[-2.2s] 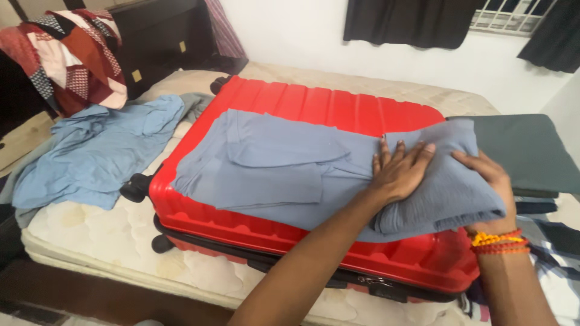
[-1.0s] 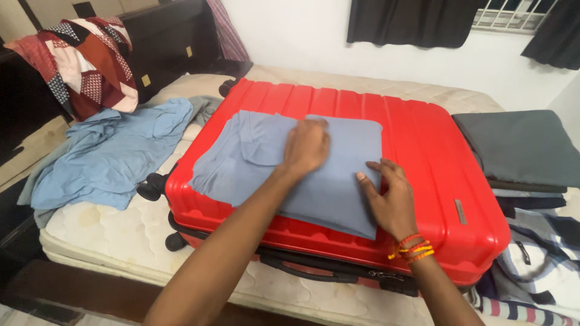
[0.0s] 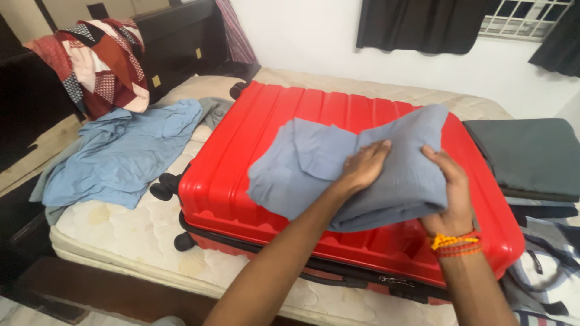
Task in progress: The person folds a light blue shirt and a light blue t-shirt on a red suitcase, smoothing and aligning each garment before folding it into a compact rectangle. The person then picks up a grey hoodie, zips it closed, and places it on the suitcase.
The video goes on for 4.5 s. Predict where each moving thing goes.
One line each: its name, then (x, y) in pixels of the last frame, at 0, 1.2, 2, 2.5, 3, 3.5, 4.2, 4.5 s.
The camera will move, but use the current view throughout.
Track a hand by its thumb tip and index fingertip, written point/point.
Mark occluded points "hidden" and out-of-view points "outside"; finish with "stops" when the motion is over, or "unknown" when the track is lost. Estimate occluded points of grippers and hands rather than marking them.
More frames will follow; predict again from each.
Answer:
blue-grey long-sleeved shirt: (349, 170) (319, 166) (319, 161) (358, 149) (336, 153) (418, 169) (558, 214) outside
left hand: (386, 144)/(384, 142) (316, 153)/(312, 131) (335, 168)/(327, 140) (321, 123)/(347, 125) (311, 132)/(341, 122) (385, 134)/(414, 135) (473, 171)/(515, 181) (568, 217)/(561, 212)
right hand: (430, 150)/(419, 147) (357, 161)/(370, 157) (339, 161)/(351, 145) (346, 130)/(337, 90) (371, 219)/(353, 195) (530, 208)/(475, 172) outside outside

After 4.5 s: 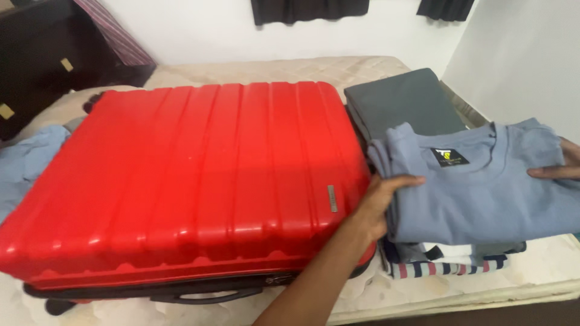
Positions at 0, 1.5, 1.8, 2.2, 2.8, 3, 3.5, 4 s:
blue-grey long-sleeved shirt: (476, 186) (451, 197) (445, 197) (445, 194) (374, 261) stops
left hand: (415, 174)/(418, 165) (438, 215)/(419, 185) (431, 233)/(410, 198) (445, 230)/(432, 192) (259, 114)/(278, 115) (137, 119)/(169, 119) outside outside
right hand: (526, 172)/(523, 144) (429, 193)/(436, 175) (426, 189)/(435, 172) (440, 160)/(439, 161) (318, 103)/(297, 116) (239, 114)/(225, 127) (47, 145)/(45, 161) outside

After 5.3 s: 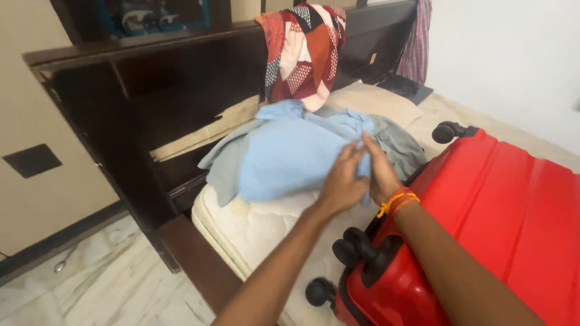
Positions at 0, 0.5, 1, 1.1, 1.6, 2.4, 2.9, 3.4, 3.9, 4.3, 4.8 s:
light blue t-shirt: (304, 152) (505, 139) outside outside outside outside outside outside outside outside outside
left hand: (361, 178)/(363, 146) (402, 201)/(397, 161) outside outside outside unknown
right hand: (366, 139)/(358, 144) outside unknown

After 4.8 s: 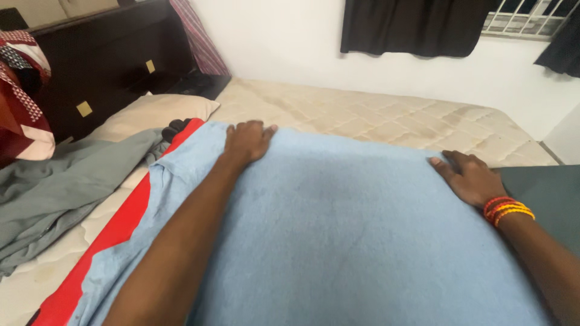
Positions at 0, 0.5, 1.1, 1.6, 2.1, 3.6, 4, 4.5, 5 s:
light blue t-shirt: (340, 231) (325, 234) (334, 249) (334, 250) (322, 241) (313, 215) (351, 189) (325, 190) (328, 192)
left hand: (274, 127)/(260, 120) (194, 162)/(170, 151) (173, 178)/(130, 177) (120, 265)/(89, 274) (81, 273)/(68, 282) (0, 247)/(27, 245) (114, 151)/(128, 146) (111, 204)/(105, 209) (77, 211)/(79, 224)
right hand: (434, 163)/(448, 154) (433, 197)/(447, 182) (457, 292)/(460, 247) (529, 314)/(559, 310) outside outside outside (543, 268)/(561, 292) (572, 264)/(578, 285)

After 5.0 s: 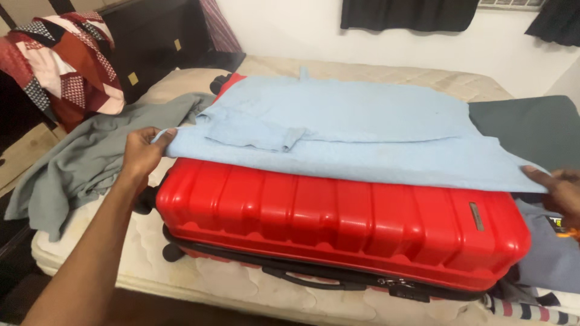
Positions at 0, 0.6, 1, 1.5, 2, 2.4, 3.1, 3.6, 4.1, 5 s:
light blue t-shirt: (344, 129) (335, 141) (346, 146) (352, 151) (351, 153) (348, 154) (343, 147) (343, 159) (343, 177) (341, 176)
left hand: (174, 132)/(173, 143) (154, 146)/(153, 149) (217, 147)/(200, 150) (213, 146)/(207, 141) (213, 158)/(208, 155) (270, 181)/(264, 155) (249, 174)/(238, 146) (246, 129)/(237, 122) (253, 107)/(234, 100) (239, 76)/(239, 78)
right hand: (523, 168)/(529, 186) (488, 155)/(492, 158) (294, 154)/(311, 152) (309, 161)/(310, 156) (316, 164)/(318, 162) (271, 186)/(275, 159) (430, 172)/(441, 150) (449, 143)/(459, 131) (435, 116)/(437, 107) (497, 110)/(503, 105)

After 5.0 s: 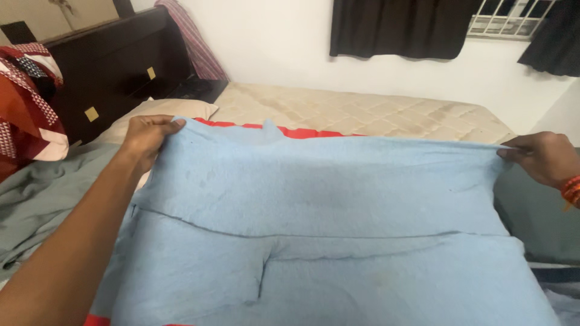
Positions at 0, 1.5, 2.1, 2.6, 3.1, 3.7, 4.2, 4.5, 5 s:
light blue t-shirt: (322, 226) (327, 244) (331, 246) (322, 252) (319, 253) (310, 237) (317, 233) (283, 228) (289, 229)
left hand: (184, 123)/(187, 124) (148, 207)/(144, 208) (160, 218)/(152, 197) (218, 221)/(214, 195) (220, 233)/(209, 197) (164, 219)/(152, 182) (170, 208)/(161, 180) (211, 217)/(192, 187) (279, 237)/(255, 196)
right hand: (504, 154)/(510, 147) (276, 190)/(281, 172) (287, 189)/(290, 180) (223, 225)/(230, 194) (244, 270)/(250, 215) (184, 249)/(203, 202) (195, 246)/(218, 190) (297, 240)/(319, 199) (418, 261)/(442, 226)

